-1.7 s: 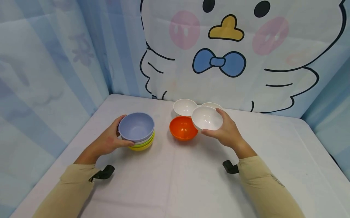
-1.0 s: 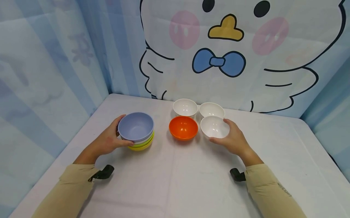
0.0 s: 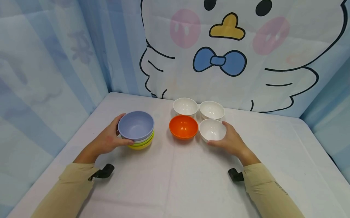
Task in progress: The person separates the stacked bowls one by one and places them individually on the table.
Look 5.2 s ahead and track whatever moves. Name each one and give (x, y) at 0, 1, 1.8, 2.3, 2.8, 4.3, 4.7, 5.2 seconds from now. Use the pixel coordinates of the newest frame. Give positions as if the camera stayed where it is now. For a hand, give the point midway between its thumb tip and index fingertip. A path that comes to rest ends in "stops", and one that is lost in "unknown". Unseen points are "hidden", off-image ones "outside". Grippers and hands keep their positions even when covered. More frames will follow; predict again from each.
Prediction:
blue bowl: (136, 126) (136, 126) (136, 126) (135, 126) (134, 126) (153, 119) (170, 127) (181, 138)
right hand: (216, 131) (213, 126) (161, 122) (141, 124) (139, 124) (159, 119) (174, 127) (185, 138)

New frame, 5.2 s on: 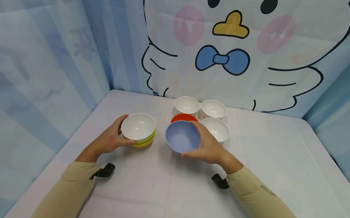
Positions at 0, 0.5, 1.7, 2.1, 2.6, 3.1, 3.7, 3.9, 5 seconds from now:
blue bowl: (183, 137) (184, 148) (182, 155) (183, 154) (183, 154) (178, 155) stops
right hand: (186, 137) (187, 148) (186, 154) (187, 153) (189, 147) (172, 131) (152, 124) (149, 124) (143, 125)

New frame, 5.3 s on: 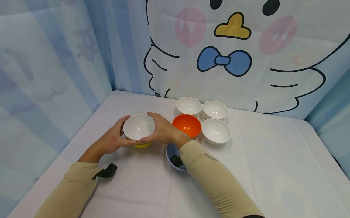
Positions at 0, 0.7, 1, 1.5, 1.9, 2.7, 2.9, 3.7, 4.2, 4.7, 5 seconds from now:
large white bowl: (139, 127) (141, 122) (144, 118) (166, 118) (193, 124) (213, 136) (214, 141) (220, 154) (221, 158) stops
right hand: (145, 126) (147, 120) (150, 117) (171, 118) (197, 125) (216, 138) (218, 142) (223, 155) (223, 157) stops

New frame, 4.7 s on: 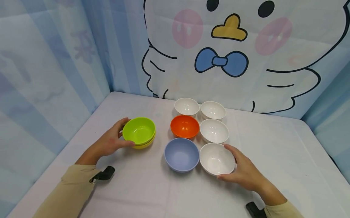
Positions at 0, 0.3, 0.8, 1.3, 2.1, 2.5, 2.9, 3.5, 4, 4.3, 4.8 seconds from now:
right hand: (220, 159) (220, 160) (221, 160) (220, 160) (210, 141) (185, 129) (164, 125) (148, 125) (143, 128) stops

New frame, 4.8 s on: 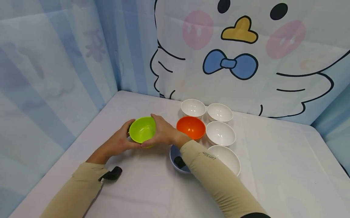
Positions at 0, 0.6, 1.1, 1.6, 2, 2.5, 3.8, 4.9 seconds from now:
green bowl: (144, 130) (143, 129) (145, 126) (150, 119) (162, 114) (180, 114) (246, 135) (263, 153)
yellow bowl: (148, 147) (148, 147) (148, 147) (148, 147) (148, 147) (148, 147) (157, 133) (165, 135)
left hand: (141, 131) (141, 131) (142, 131) (142, 131) (144, 131) (147, 131) (153, 132) (160, 132)
right hand: (147, 128) (148, 127) (150, 123) (155, 117) (167, 112) (184, 112) (247, 134) (265, 151)

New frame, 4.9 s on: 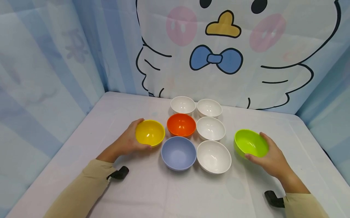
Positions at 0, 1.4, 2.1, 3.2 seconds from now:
green bowl: (251, 145) (245, 150) (242, 147) hidden
right hand: (253, 143) (248, 147) (245, 145) unknown

